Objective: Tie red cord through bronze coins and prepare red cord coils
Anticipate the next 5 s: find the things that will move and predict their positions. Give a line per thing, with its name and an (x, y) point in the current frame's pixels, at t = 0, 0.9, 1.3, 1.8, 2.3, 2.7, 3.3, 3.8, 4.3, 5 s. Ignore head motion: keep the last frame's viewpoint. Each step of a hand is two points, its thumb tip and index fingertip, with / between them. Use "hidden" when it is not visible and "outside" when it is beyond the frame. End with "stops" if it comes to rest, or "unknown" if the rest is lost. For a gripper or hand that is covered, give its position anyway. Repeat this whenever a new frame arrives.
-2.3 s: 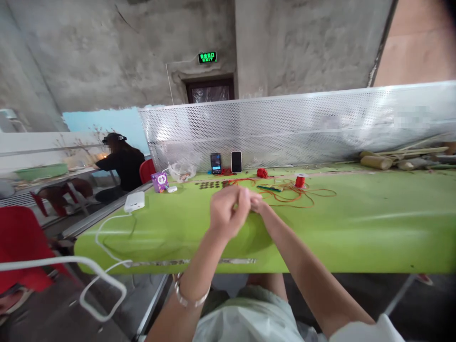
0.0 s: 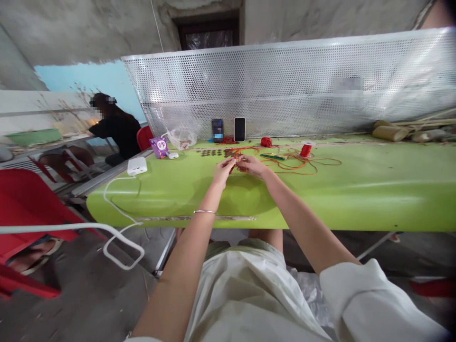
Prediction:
right hand: (235, 160)/(233, 161) (238, 157)/(238, 155) (238, 158)/(237, 155) (239, 153)/(238, 155) (235, 161)/(236, 157) (235, 162)/(235, 158) (238, 160)/(237, 161) (238, 159)/(238, 160) (240, 154)/(239, 154) (236, 159)/(235, 161)

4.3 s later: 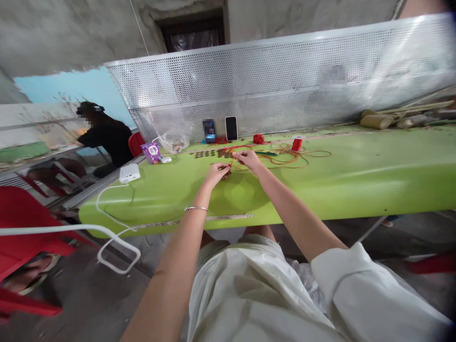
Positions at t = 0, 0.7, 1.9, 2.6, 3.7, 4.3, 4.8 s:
right hand: (233, 153)/(232, 154) (229, 159)/(229, 161) (229, 159)/(229, 163) (228, 161)/(231, 162) (229, 164)/(227, 163) (229, 161)/(232, 162) (232, 159)/(233, 160)

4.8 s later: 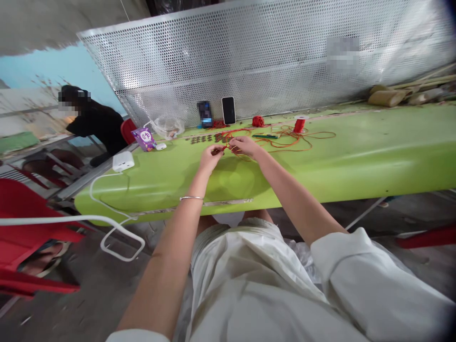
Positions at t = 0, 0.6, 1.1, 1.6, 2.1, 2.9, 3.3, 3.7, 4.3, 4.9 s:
right hand: (228, 144)/(229, 145) (228, 145)/(228, 145) (225, 149)/(227, 144) (226, 155)/(225, 146) (224, 151)/(226, 149) (224, 146)/(227, 147) (225, 149)/(226, 148) stops

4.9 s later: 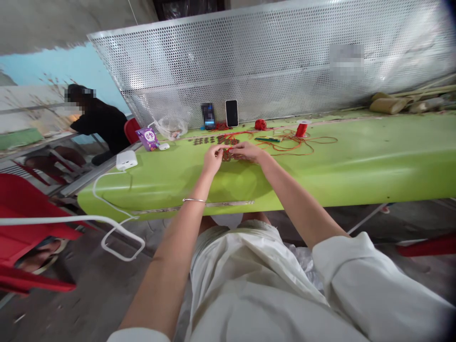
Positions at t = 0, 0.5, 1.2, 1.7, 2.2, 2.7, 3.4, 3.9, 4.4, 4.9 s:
right hand: (227, 153)/(227, 152) (227, 152)/(228, 150) (228, 149)/(231, 147) (226, 147)/(230, 145) (226, 145)/(229, 149) (231, 146)/(231, 144) (229, 148)/(231, 142) (229, 146)/(232, 143) stops

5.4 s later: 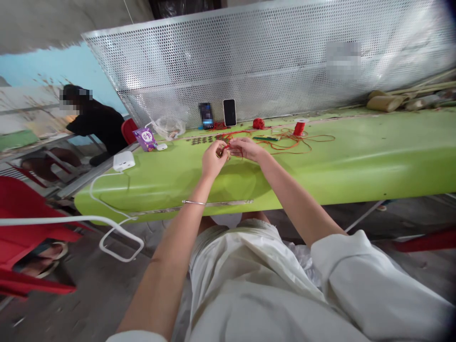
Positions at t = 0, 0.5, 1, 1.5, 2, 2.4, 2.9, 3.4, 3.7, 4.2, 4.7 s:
right hand: (228, 143)/(229, 144) (226, 145)/(227, 144) (224, 147)/(229, 149) (229, 138)/(231, 144) (229, 136)/(232, 143) (231, 132)/(233, 140) (227, 140)/(230, 148) (223, 154)/(226, 155) (224, 155)/(225, 157) (223, 150)/(227, 152) (223, 151)/(226, 153)

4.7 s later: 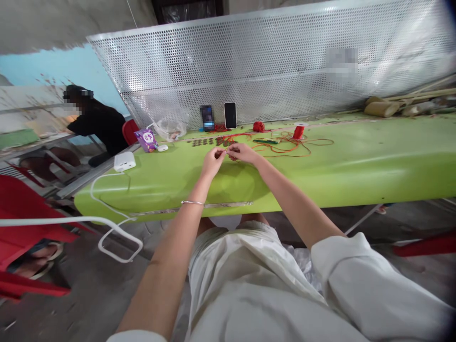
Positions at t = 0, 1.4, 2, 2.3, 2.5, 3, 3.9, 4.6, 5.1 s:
bronze coin charm with red cord: (223, 154) (231, 153) (229, 142) (233, 141) (236, 137) stops
yellow lighter: hidden hidden (272, 140) (270, 133) (256, 129) (247, 132) (243, 135) (244, 139) (245, 139)
left hand: (226, 151)/(225, 152) (236, 145)/(235, 149) (234, 136)/(235, 140) (236, 137)/(238, 138) (238, 131)/(239, 135) (238, 134)/(239, 135) (237, 130)/(236, 136) stops
right hand: (224, 153)/(227, 155) (238, 138)/(239, 136) (268, 142)/(268, 142) (267, 133)/(267, 134) (256, 123)/(256, 128) (238, 131)/(241, 136) (241, 128)/(244, 141) (242, 134)/(245, 143) (243, 136)/(245, 143)

